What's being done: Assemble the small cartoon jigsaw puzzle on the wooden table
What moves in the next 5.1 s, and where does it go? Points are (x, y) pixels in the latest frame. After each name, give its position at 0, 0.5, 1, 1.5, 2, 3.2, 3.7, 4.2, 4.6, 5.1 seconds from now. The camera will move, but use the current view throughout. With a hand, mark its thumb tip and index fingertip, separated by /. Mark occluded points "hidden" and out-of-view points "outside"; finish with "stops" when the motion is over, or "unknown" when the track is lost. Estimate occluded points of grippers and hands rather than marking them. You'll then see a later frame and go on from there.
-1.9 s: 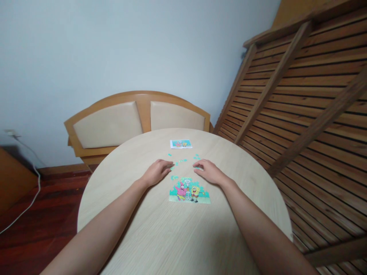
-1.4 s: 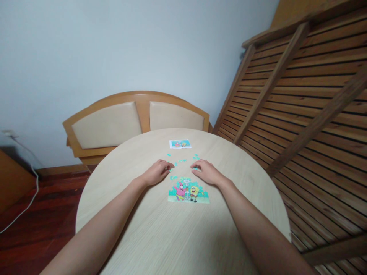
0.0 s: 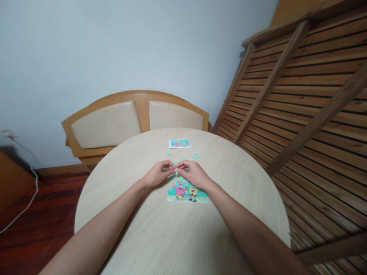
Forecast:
small turquoise puzzle piece: (176, 173) (177, 175) (181, 175) (191, 176) (192, 178) (192, 180) (192, 180) (192, 180) (192, 180) hidden
left hand: (177, 171)/(175, 171) (173, 178)/(175, 175) (174, 179)/(176, 176) (182, 193)/(188, 186) stops
right hand: (177, 170)/(174, 168) (180, 174)/(175, 173) (183, 173)/(178, 173) (193, 177)/(188, 177) (193, 177)/(189, 177) (195, 178)/(192, 180) (193, 181)/(192, 179) (194, 178)/(192, 178) (199, 166)/(197, 165) (198, 172)/(196, 172)

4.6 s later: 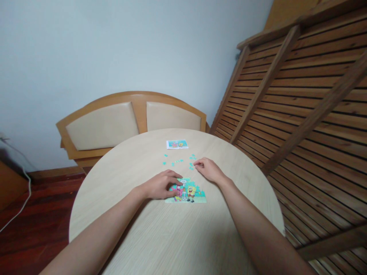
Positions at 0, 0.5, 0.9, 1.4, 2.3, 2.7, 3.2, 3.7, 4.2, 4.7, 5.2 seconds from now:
small turquoise puzzle piece: (192, 168) (194, 171) (194, 172) (186, 174) (175, 181) (175, 181) (175, 183) (175, 184) (175, 184) (175, 184) hidden
left hand: (180, 195)/(184, 187) (180, 194)/(183, 187) (174, 187)/(180, 179) (176, 186)/(178, 176) (172, 192)/(175, 175) (172, 192)/(175, 174) (172, 187)/(174, 176) (171, 182)/(171, 179) (171, 184)/(170, 179) (171, 180)/(170, 176) (173, 179)/(173, 176)
right hand: (196, 166)/(194, 165) (195, 173)/(193, 172) (197, 177)/(193, 175) (187, 175)/(185, 173) (175, 184)/(173, 181) (176, 183)/(174, 182) (177, 183)/(175, 181) (178, 183)/(176, 180) (178, 183)/(176, 180) (177, 183)/(175, 179) (177, 178)/(175, 175)

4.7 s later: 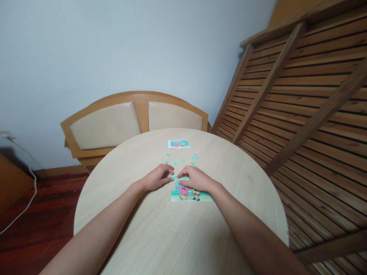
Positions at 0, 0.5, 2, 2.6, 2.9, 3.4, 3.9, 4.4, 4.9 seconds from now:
small turquoise puzzle piece: (179, 161) (179, 161) (179, 161) (179, 161) (179, 161) (179, 161) (179, 161) (180, 161) (188, 170)
left hand: (173, 179)/(172, 176) (175, 179)/(175, 175) (176, 181)/(175, 177) (176, 181)/(176, 177) (176, 181)/(175, 179) (176, 181)/(175, 180) (175, 179)/(176, 176) (179, 187)/(182, 176) (178, 189)/(181, 177)
right hand: (179, 183)/(177, 178) (179, 177)/(177, 175) (179, 178)/(178, 177) (178, 178)/(177, 177) (178, 178)/(177, 177) (178, 179)/(177, 178) (185, 170)/(181, 168) (182, 168)/(177, 160) (190, 171)/(186, 170)

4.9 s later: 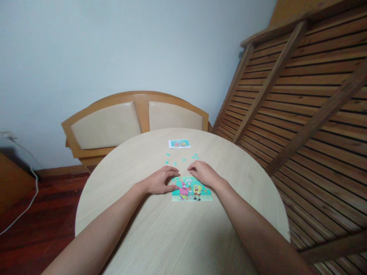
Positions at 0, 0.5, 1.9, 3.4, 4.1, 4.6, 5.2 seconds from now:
small turquoise puzzle piece: (189, 170) (191, 170) (181, 176) (182, 179) stops
left hand: (178, 189)/(181, 177) (178, 190)/(181, 176) (178, 190)/(181, 175) (178, 190)/(181, 175) (179, 189)/(182, 177) (179, 186)/(181, 182) (167, 170)/(169, 162)
right hand: (191, 171)/(187, 170) (193, 172)/(191, 170) (182, 174)/(177, 174) (183, 180)/(180, 176) (194, 172)/(189, 173) (204, 165)/(199, 161) (198, 167)/(194, 164)

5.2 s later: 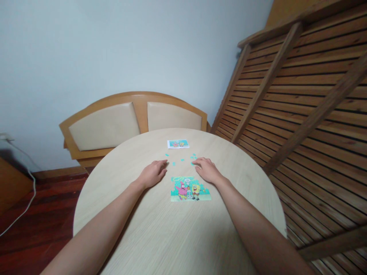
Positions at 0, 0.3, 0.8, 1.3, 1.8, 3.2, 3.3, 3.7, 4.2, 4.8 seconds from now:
small turquoise puzzle piece: (193, 163) (193, 163) (192, 168) (195, 171) (196, 172) hidden hidden (195, 173) stops
left hand: (165, 170)/(167, 163) (170, 172)/(176, 165) (169, 173)/(173, 165) (174, 176)/(177, 170) (179, 190)/(182, 179) (177, 190)/(179, 179) stops
right hand: (197, 167)/(192, 164) (195, 167)/(191, 162) (195, 170)/(191, 168) (197, 173)/(194, 171) (200, 165)/(196, 158) (192, 170)/(184, 169) (193, 171)/(187, 170) (198, 173)/(191, 171) (197, 177)/(194, 174) (196, 176)/(193, 175)

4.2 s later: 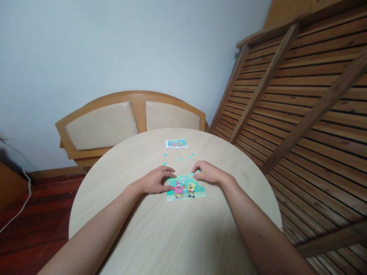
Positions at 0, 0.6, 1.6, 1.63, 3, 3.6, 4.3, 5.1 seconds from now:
small turquoise puzzle piece: (165, 163) (165, 163) (165, 163) (165, 163) (165, 165) (171, 167) stops
small turquoise puzzle piece: (165, 154) (165, 154) (165, 154) (165, 154) hidden (172, 162) stops
left hand: (175, 190)/(176, 179) (175, 190)/(176, 179) (175, 190)/(176, 179) (175, 190)/(176, 179) (169, 165)/(168, 156) (170, 167)/(174, 164) (167, 168)/(172, 168) (184, 197)/(189, 181)
right hand: (195, 177)/(192, 174) (194, 176)/(191, 174) (193, 177)/(191, 178) (193, 177)/(191, 178) (186, 164)/(186, 156) (189, 166)/(184, 161) (194, 166)/(191, 160) (198, 172)/(194, 168)

